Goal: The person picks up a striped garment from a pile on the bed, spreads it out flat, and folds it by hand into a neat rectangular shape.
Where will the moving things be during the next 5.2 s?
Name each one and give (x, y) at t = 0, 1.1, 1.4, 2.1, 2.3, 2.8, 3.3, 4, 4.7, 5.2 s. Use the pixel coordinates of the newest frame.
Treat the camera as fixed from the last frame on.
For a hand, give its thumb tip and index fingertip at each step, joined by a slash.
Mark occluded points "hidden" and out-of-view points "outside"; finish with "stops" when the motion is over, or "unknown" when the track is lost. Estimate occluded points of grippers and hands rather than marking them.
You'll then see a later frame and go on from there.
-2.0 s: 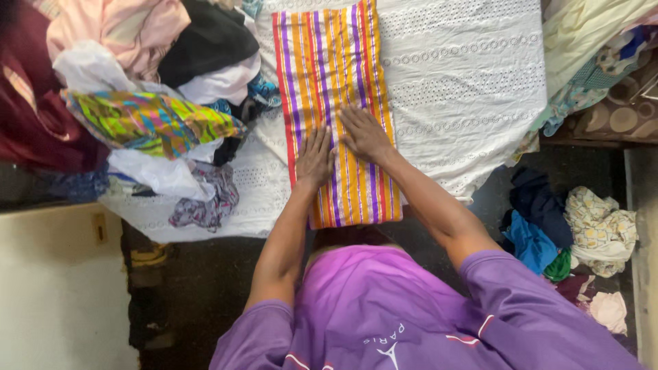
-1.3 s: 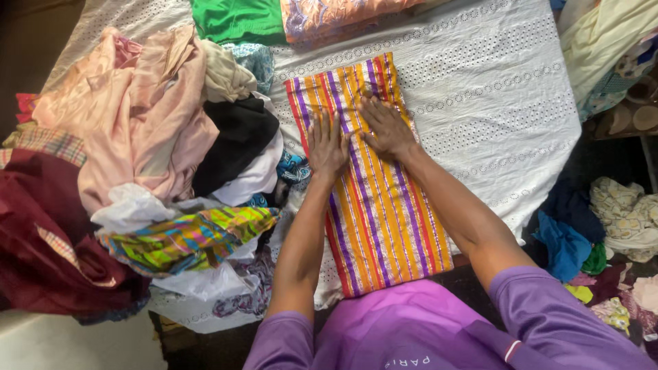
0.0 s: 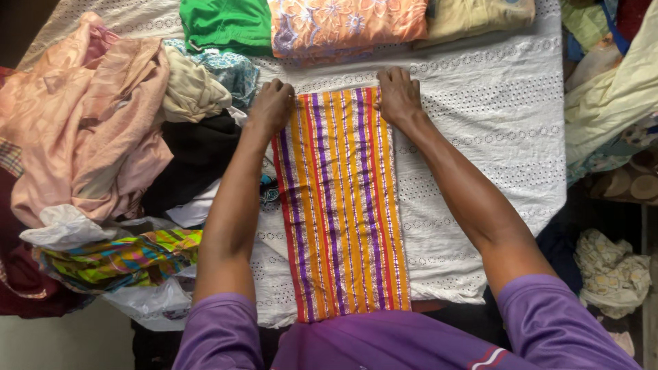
orange, purple and red striped cloth: (341, 203) (346, 243) (336, 256) (337, 245) (337, 241) (343, 240) (335, 244) (331, 248) stops
left hand: (289, 102)/(290, 94) (285, 198)/(287, 192) (285, 247)/(288, 244) (296, 238)/(285, 226) (321, 209)/(317, 194) (338, 213)/(315, 184) (334, 269)/(328, 241) (315, 268)/(309, 258) (313, 207)/(295, 185) (286, 216)/(270, 196)
right hand: (373, 106)/(381, 77) (396, 178)/(388, 172) (384, 239)/(380, 237) (402, 206)/(405, 195) (379, 176)/(389, 166) (384, 184)/(388, 165) (379, 210)/(387, 206) (382, 224)/(396, 209) (330, 213)/(345, 181) (347, 207)/(367, 182)

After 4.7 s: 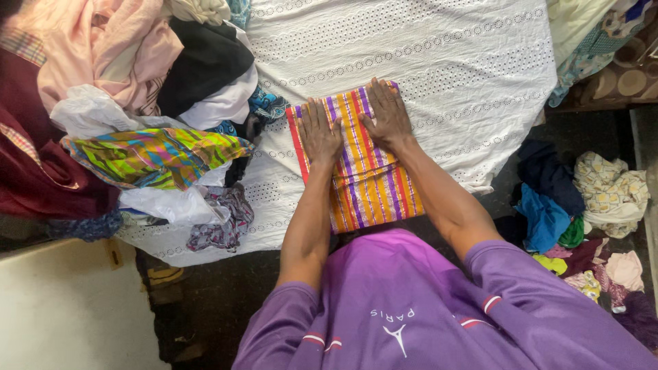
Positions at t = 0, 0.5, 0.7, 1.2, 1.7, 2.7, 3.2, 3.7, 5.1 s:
orange, purple and red striped cloth: (358, 157) (358, 157) (362, 169) (359, 171) (361, 169) (343, 111) (343, 128) (352, 160) (350, 162)
left hand: (339, 116)/(319, 98) (312, 133)/(295, 115) (304, 143)/(294, 130) (308, 151)/(295, 153) (305, 139)/(302, 139) (268, 7)/outside (268, 50)/(265, 37) (298, 155)/(304, 148) (336, 119)/(326, 95)
right hand: (358, 113)/(368, 81) (373, 108)/(390, 83) (403, 108)/(412, 94) (399, 124)/(407, 126) (397, 113)/(396, 117) outside (398, 29)/(398, 21) (408, 128)/(404, 119) (348, 108)/(352, 84)

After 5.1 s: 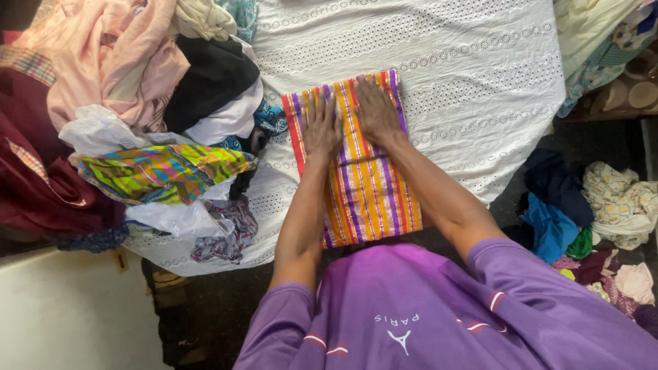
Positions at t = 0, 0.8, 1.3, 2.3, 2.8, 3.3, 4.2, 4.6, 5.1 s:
orange, purple and red striped cloth: (356, 159) (353, 162) (355, 168) (331, 123) (346, 163) (343, 155) (345, 172) (345, 172) (344, 160)
left hand: (341, 116)/(331, 93) (294, 131)/(282, 131) (303, 130)/(300, 129) (258, 28)/(257, 16) (289, 137)/(277, 117) (291, 164)/(289, 152) (326, 119)/(311, 99) (304, 138)/(287, 122) (296, 178)/(295, 176)
right hand: (353, 105)/(357, 81) (398, 110)/(403, 107) (387, 106)/(389, 104) (379, 9)/(381, 4) (399, 112)/(400, 97) (401, 143)/(399, 129) (341, 117)/(351, 88) (351, 120)/(363, 92) (395, 160)/(403, 143)

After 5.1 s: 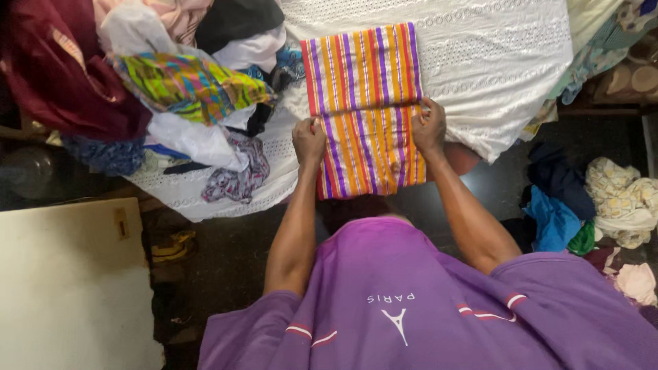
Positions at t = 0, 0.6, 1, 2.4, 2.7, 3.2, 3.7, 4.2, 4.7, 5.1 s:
orange, purple and red striped cloth: (365, 111) (362, 114) (363, 127) (366, 113) (363, 120) (365, 116) (366, 108) (356, 67) (359, 61) (370, 91)
left hand: (317, 122)/(316, 121) (332, 163)/(328, 166) (318, 166)/(317, 171) (318, 116)/(309, 116) (312, 87)/(302, 87) (315, 65)/(306, 67) (323, 53)/(320, 52) outside outside (316, 69)/(320, 57)
right hand: (415, 114)/(425, 97) (421, 145)/(424, 147) (423, 145)/(428, 149) (410, 100)/(418, 79) (398, 78)/(403, 78) (405, 51)/(420, 52) (408, 48)/(412, 53) outside outside (427, 56)/(429, 44)

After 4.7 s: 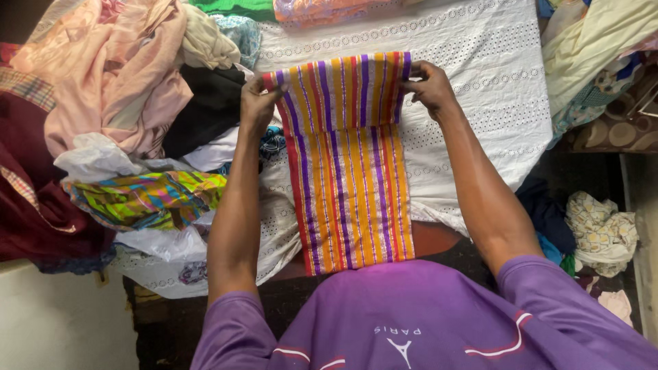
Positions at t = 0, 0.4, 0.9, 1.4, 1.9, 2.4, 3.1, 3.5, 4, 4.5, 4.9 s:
orange, purple and red striped cloth: (344, 164) (358, 189) (358, 183) (351, 185) (351, 185) (352, 186) (352, 193) (343, 150) stops
left hand: (286, 87)/(284, 77) (303, 169)/(306, 161) (320, 189)/(327, 182) (350, 149)/(345, 129) (334, 148)/(310, 131) (305, 163)/(288, 152) (302, 157)/(302, 151) (279, 76)/(278, 68) (281, 105)/(272, 98) (289, 59)/(279, 55) (284, 55)/(282, 56)
right hand: (402, 85)/(402, 74) (412, 150)/(413, 139) (406, 152)/(410, 138) (353, 145)/(356, 122) (358, 138)/(375, 112) (380, 149)/(393, 127) (390, 157)/(392, 149) (386, 74)/(387, 72) (395, 81)/(397, 81) (391, 42)/(392, 38) (392, 42)/(395, 30)

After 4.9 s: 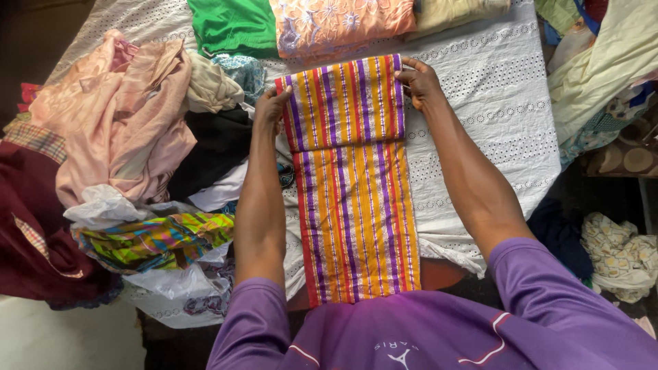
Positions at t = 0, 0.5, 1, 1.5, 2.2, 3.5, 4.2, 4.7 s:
orange, purple and red striped cloth: (352, 180) (358, 220) (358, 215) (360, 213) (353, 218) (343, 184) (345, 198) (350, 222)
left hand: (290, 88)/(288, 88) (299, 177)/(295, 168) (305, 215)/(308, 205) (348, 176)/(337, 154) (304, 185)/(300, 188) (288, 163)/(279, 157) (323, 257)/(322, 250) (335, 280)/(336, 271)
right hand: (396, 74)/(399, 62) (418, 153)/(421, 134) (423, 189)/(414, 179) (358, 172)/(370, 144) (398, 166)/(408, 167) (396, 141)/(396, 142) (401, 240)/(400, 240) (409, 262)/(403, 253)

